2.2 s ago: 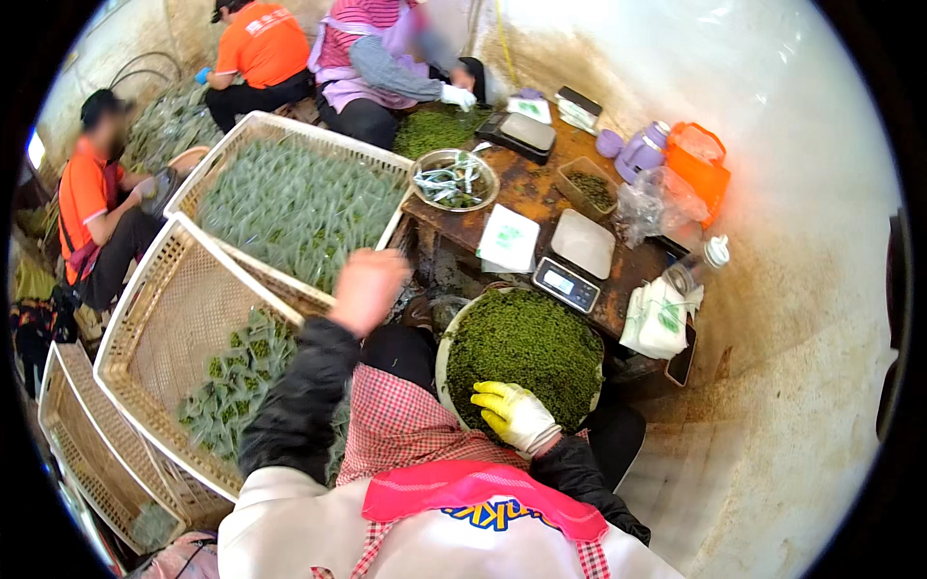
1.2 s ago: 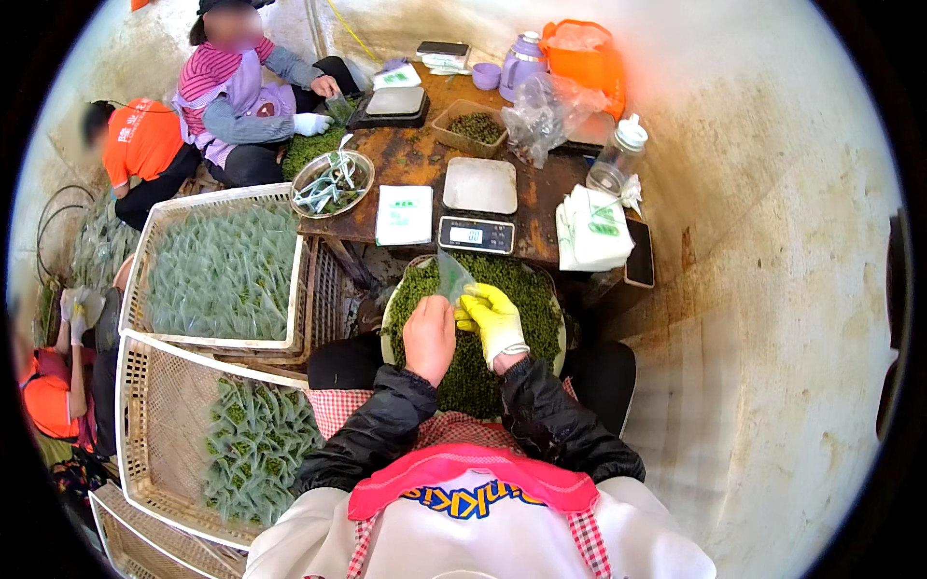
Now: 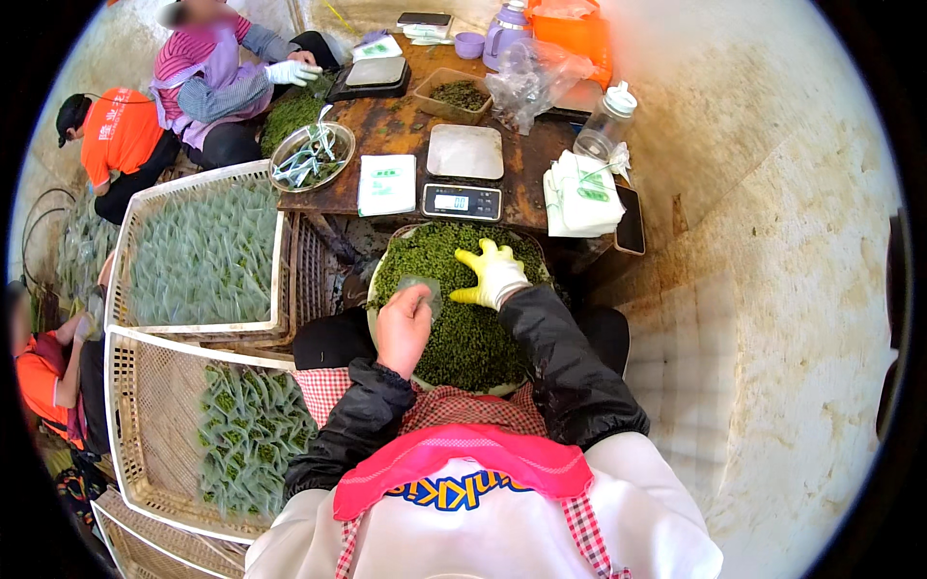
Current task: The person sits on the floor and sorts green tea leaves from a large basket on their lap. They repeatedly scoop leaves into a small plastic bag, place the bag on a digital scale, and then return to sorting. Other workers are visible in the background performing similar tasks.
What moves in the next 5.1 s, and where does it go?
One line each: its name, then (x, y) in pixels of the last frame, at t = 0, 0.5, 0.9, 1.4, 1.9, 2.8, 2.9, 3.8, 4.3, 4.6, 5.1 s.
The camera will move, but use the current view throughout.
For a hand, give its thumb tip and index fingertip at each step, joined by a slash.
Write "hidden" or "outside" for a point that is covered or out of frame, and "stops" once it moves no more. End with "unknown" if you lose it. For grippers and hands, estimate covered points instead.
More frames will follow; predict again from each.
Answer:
small clear plastic bag with green print: (417, 295) (434, 305) (455, 313) (455, 312) (454, 313) (440, 304) (441, 306) (456, 313) (447, 312) (461, 315) (464, 316)
handful of green tea leaves: hidden (482, 280) (503, 278) (472, 280) (464, 309) (480, 301) (479, 302) (472, 298) hidden hidden hidden
left hand: (421, 303)/(424, 293) (426, 296)/(427, 291) (445, 300)/(447, 299) (443, 311)/(446, 302) (444, 309)/(454, 304) (467, 313)/(472, 300) (463, 310)/(468, 298) (460, 310)/(460, 293) (477, 319)/(482, 309) (447, 311)/(444, 298) (449, 299)/(453, 301)
right hand: (461, 295)/(465, 253) (481, 300)/(465, 275) (490, 285)/(499, 260) (493, 275)/(480, 254) (475, 340)/(467, 315) (478, 312)/(471, 272) (480, 315)/(473, 271) (478, 308)/(474, 265) (481, 306)/(472, 281) (504, 282)/(503, 261) (490, 300)/(486, 284)

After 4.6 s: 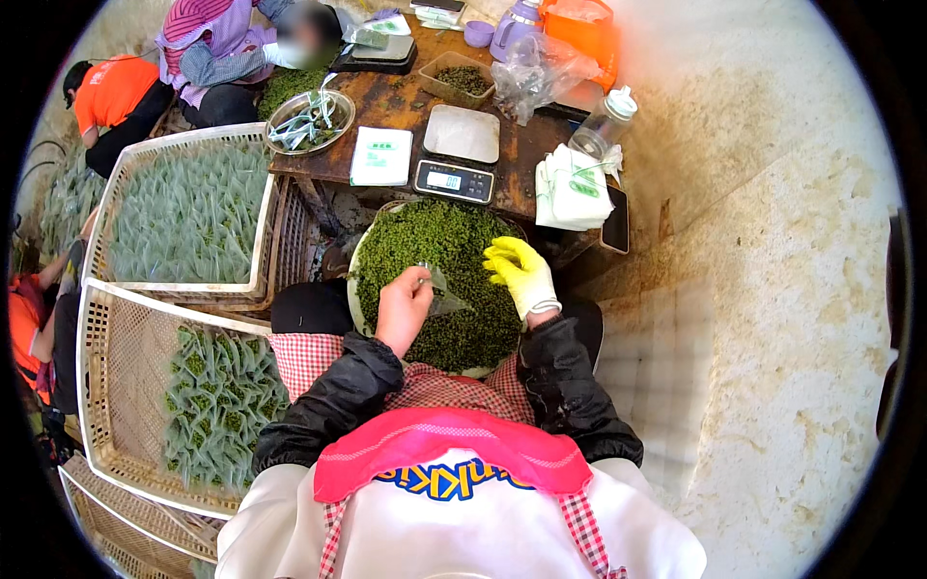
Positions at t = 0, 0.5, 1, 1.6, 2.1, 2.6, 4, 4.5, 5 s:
handful of green tea leaves: hidden (477, 280) (481, 285) (458, 290) (457, 286) hidden hidden hidden hidden
right hand: (487, 265)/(488, 244) (472, 282)/(469, 266) (486, 281)/(480, 259) (465, 287)/(454, 270) (474, 297)/(464, 256) (464, 304)/(448, 282) (452, 298)/(437, 265) (465, 299)/(443, 279) (455, 293)/(454, 264)

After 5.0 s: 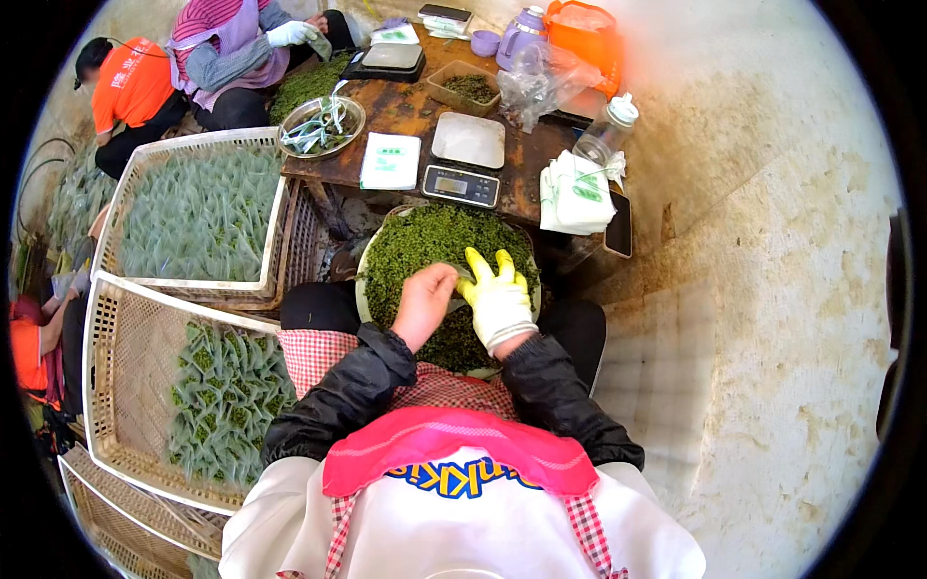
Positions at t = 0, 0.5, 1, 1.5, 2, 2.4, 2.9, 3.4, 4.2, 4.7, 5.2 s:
small clear plastic bag with green print: (456, 288) (455, 270) (461, 152) (458, 150) (458, 150) (458, 150) (465, 143) (459, 150) stops
small sprig of green tea leaves: hidden hidden hidden hidden hidden hidden hidden hidden (454, 217) (449, 171) (435, 175)
left hand: (450, 278)/(451, 276) (450, 239)/(453, 243) (453, 153)/(457, 143) (442, 264)/(440, 246) (441, 259)/(441, 255) (444, 200)/(446, 194) (458, 163)/(469, 151) (451, 227)/(452, 220) (447, 209)/(447, 210) (442, 161)/(438, 158) (433, 195)/(424, 186)
right hand: (461, 294)/(461, 265) (522, 274)/(508, 250) (495, 272)/(486, 258) (487, 275)/(480, 266) (484, 276)/(479, 268) (483, 278)/(477, 268) (484, 282)/(476, 269) (481, 285)/(473, 272) stops

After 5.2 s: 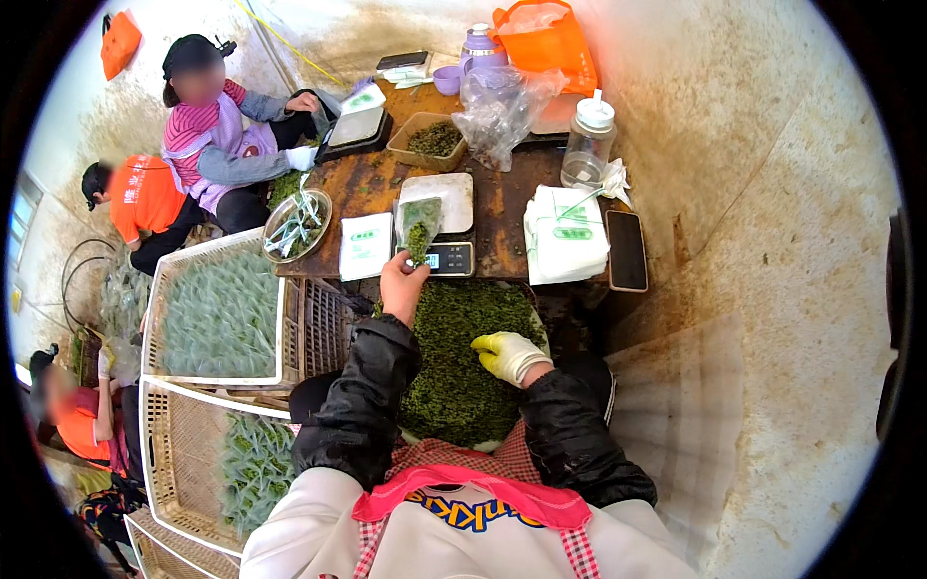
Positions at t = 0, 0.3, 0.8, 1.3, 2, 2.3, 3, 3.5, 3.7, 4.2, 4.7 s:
small clear plastic bag with green print: (419, 223) (419, 223) (419, 223) (419, 223) (444, 298) (417, 335) (343, 416) (328, 454) (334, 458) (281, 458) (243, 494)
small sprig of green tea leaves: (417, 246) (421, 273) (474, 330) hidden hidden hidden hidden hidden hidden hidden hidden
left hand: (419, 268)/(410, 260) (427, 282)/(422, 277) (472, 342)/(468, 336) (449, 334)/(440, 311) (424, 311)/(433, 299) (401, 346)/(403, 339) (364, 434)/(363, 431) (340, 469)/(339, 465) (323, 476)/(320, 470) (298, 468)/(297, 464) (230, 480)/(233, 482)
right hand: (482, 359)/(472, 344) (478, 342)/(471, 327) (477, 329)/(474, 314) (477, 350)/(468, 327) (453, 288)/(431, 257) (450, 330)/(419, 323) (411, 435)/(376, 415) (374, 456)/(363, 444) (367, 452)/(361, 445) (295, 466)/(273, 459) (416, 410)/(395, 401)

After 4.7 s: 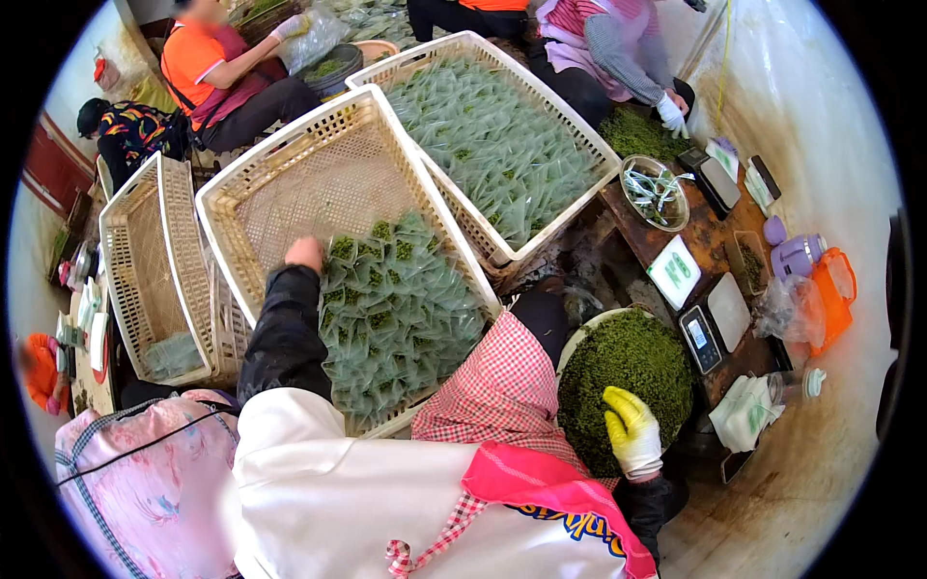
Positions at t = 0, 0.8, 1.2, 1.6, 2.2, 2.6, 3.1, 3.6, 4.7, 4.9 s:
small clear plastic bag with green print: (674, 271) (674, 271) (664, 254) (682, 299) (636, 343) (619, 369) (630, 399) (627, 397) (636, 383) (635, 382)
handful of green tea leaves: hidden hidden hidden hidden hidden hidden (677, 415) (688, 408) (640, 405) (642, 405)
left hand: (318, 238)/(316, 241) (648, 290)/(650, 278) (645, 284)/(642, 277) (660, 338)/(656, 324) (628, 366)/(641, 366) (619, 366)/(623, 364) (638, 386)/(638, 389) (631, 387)/(630, 393) stops
right hand: (611, 417)/(610, 397) (574, 437)/(572, 421) (574, 432)/(575, 416) (657, 344)/(663, 331) (648, 390)/(657, 369) (600, 415)/(615, 386) (684, 409)/(697, 399) (703, 418)/(707, 396) (634, 416)/(657, 389) (642, 414)/(656, 390)

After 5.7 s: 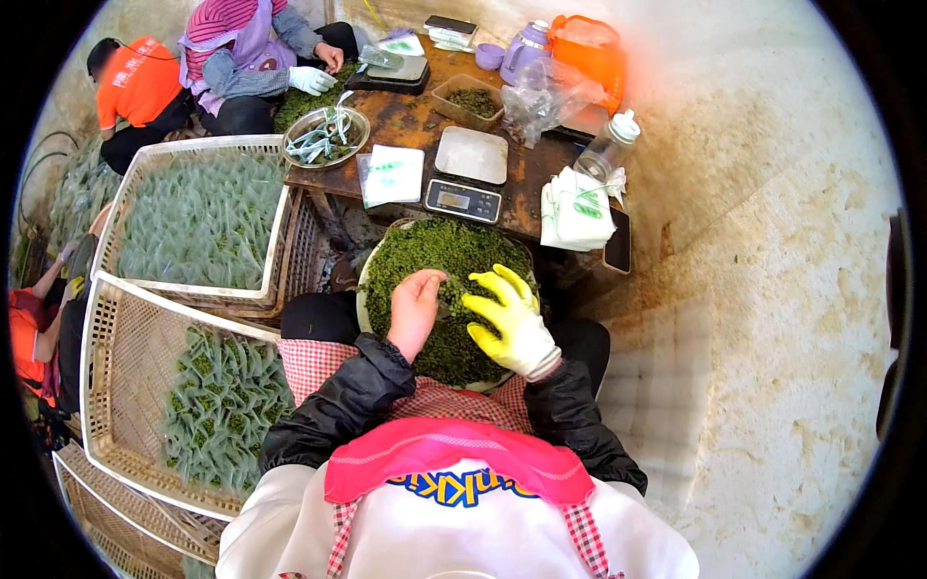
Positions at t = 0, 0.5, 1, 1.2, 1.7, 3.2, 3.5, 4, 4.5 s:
small clear plastic bag with green print: (448, 294) (454, 301) (456, 292) (451, 293) (464, 162) stops
left hand: (441, 284)/(447, 280) (439, 284)/(443, 280) (440, 276)/(445, 271) (447, 265)/(453, 264) (463, 162)/(473, 155) (426, 225)/(424, 226) (450, 179)/(453, 169) (465, 261)/(465, 249) (457, 273)/(454, 267)
right hand: (480, 325)/(473, 295) (482, 308)/(466, 284) (493, 276)/(471, 253) (518, 250)/(502, 234) (484, 260)/(472, 253) (470, 266)/(464, 266) (472, 257)/(467, 256) stops

